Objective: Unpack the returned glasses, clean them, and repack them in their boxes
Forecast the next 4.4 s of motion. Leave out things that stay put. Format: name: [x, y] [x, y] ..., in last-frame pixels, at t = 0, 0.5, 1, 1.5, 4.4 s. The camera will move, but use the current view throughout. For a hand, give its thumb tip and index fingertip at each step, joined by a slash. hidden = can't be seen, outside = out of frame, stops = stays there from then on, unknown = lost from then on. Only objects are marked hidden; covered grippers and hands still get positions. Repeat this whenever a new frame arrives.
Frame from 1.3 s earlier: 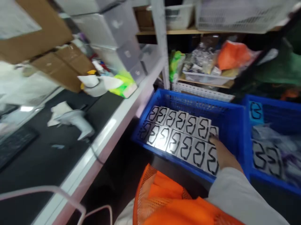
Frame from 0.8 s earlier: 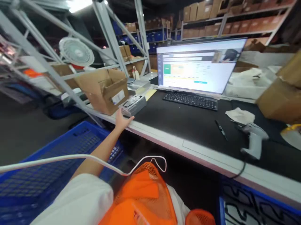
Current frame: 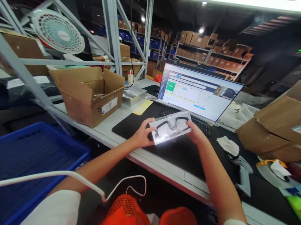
grey printed glasses box sleeve: [171, 127] [176, 120] [215, 112] [175, 119] [173, 128]
clear plastic wrapper: [172, 124] [169, 132] [161, 113] [164, 120] [99, 90]
left hand: [157, 142]/[157, 129] [166, 120]/[163, 124] [150, 110]/[146, 110] [160, 110]/[163, 115] unknown
right hand: [186, 119]/[180, 119] [177, 123]/[186, 113] [230, 114]/[227, 109] [190, 118]/[184, 119] [183, 124]/[182, 125]

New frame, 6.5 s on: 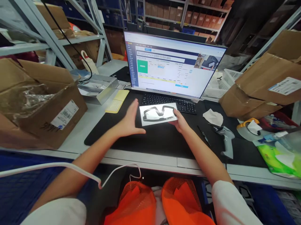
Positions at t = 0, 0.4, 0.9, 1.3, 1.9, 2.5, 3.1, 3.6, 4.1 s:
grey printed glasses box sleeve: [159, 114] [162, 122] [160, 119] [153, 123] [154, 118] [112, 112] [94, 116] stops
silver inner box tray: hidden hidden hidden [177, 132] [173, 128] [165, 128] [162, 130] [163, 126] [165, 123]
black zippered glasses case: hidden hidden hidden hidden hidden [165, 126] [161, 122] [165, 121] [148, 102]
left hand: [146, 129]/[141, 105] [150, 132]/[144, 112] [141, 130]/[134, 104] [137, 112]/[140, 116] [138, 112]/[134, 106] [111, 105]/[98, 96] [135, 129]/[130, 121] [174, 132]/[174, 126] [158, 112]/[139, 89]
right hand: [173, 109]/[170, 110] [177, 121]/[178, 120] [186, 118]/[187, 123] [175, 130]/[179, 113] [167, 133]/[174, 113] [169, 136]/[170, 120] [171, 132]/[182, 111] [169, 132]/[181, 111] [173, 132]/[176, 113]

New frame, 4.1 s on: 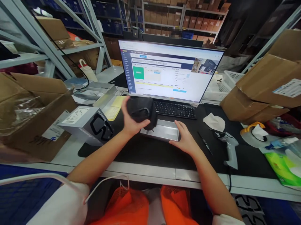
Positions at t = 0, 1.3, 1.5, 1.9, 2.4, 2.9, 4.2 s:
silver inner box tray: [162, 131] [160, 123] stops
black zippered glasses case: [142, 112] [143, 147] [147, 146] [146, 147] [150, 154] [147, 148] [159, 142]
left hand: [152, 122]/[132, 98] [134, 148]/[140, 140] [136, 149]/[137, 149] [138, 142]/[134, 150] [153, 144]/[152, 148] [143, 145]/[140, 146] [152, 141]/[156, 137]
right hand: [171, 141]/[174, 120] [145, 159]/[144, 134] [152, 155]/[149, 132] [149, 157]/[148, 136] [146, 146]/[144, 135] [144, 138]/[146, 144] [170, 143]/[168, 143]

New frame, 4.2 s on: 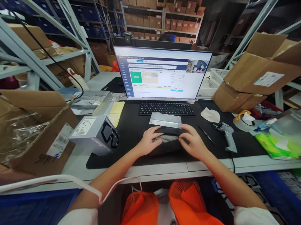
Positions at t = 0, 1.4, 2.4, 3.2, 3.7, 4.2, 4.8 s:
silver inner box tray: [166, 120] [166, 120] [166, 120] [166, 120] [166, 120] [167, 125] [153, 113]
black zippered glasses case: [168, 140] [168, 137] [171, 116] [177, 122] [170, 116] [167, 119] [152, 109]
grey pouch with blue drawstring: [168, 137] [216, 115] [223, 116] [220, 115] [197, 120] [192, 121] [179, 129]
left hand: [162, 140]/[164, 136] [163, 161]/[161, 152] [159, 119]/[156, 117] [167, 126]/[157, 126] [163, 122]/[158, 119] [160, 128]/[157, 111] [175, 144]/[178, 135]
right hand: [180, 139]/[177, 139] [221, 118]/[218, 115] [229, 120]/[226, 113] [219, 119]/[220, 115] [197, 119]/[196, 117] [194, 121]/[192, 118] [180, 128]/[177, 127]

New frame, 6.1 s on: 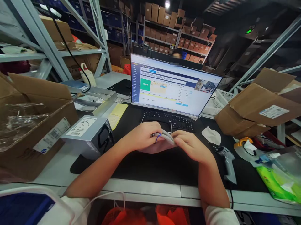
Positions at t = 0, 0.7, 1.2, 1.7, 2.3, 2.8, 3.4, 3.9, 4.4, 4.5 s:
grey pouch with blue drawstring: [160, 143] [155, 155] [187, 132] [185, 127] [163, 132] [168, 130] [169, 132] [171, 134] stops
black glasses with white lens cover: hidden hidden hidden hidden [197, 126] [186, 129] [178, 127] [161, 130] [159, 131] [159, 129]
left hand: [162, 136]/[162, 138] [161, 142]/[169, 146] [171, 142]/[173, 131] [167, 132]/[166, 139] [153, 124]/[157, 122] [167, 123]/[163, 126] [173, 135]/[170, 125] [156, 145]/[154, 134] [156, 142]/[153, 135] [157, 141]/[152, 135]
right hand: [173, 141]/[171, 146] [170, 136]/[168, 139] [202, 122]/[202, 122] unknown

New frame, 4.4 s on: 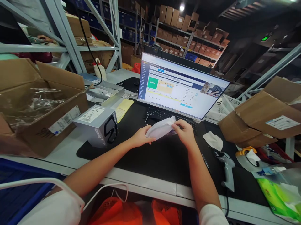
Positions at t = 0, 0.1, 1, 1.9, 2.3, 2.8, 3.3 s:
black glasses with white lens cover: [161, 128] [161, 126] [162, 127] [181, 116] [177, 121] [172, 119] [172, 117]
left hand: [157, 138]/[154, 131] [158, 137]/[154, 132] [156, 134]/[156, 127] [168, 125]/[161, 127] [164, 115]/[166, 114] [168, 119]/[169, 121] [162, 112]/[164, 113]
right hand: [172, 125]/[172, 126] [174, 125]/[174, 129] [173, 125]/[175, 129] [198, 117]/[194, 118] [192, 118]/[189, 121] [184, 118]/[181, 117] [186, 120]/[184, 123]

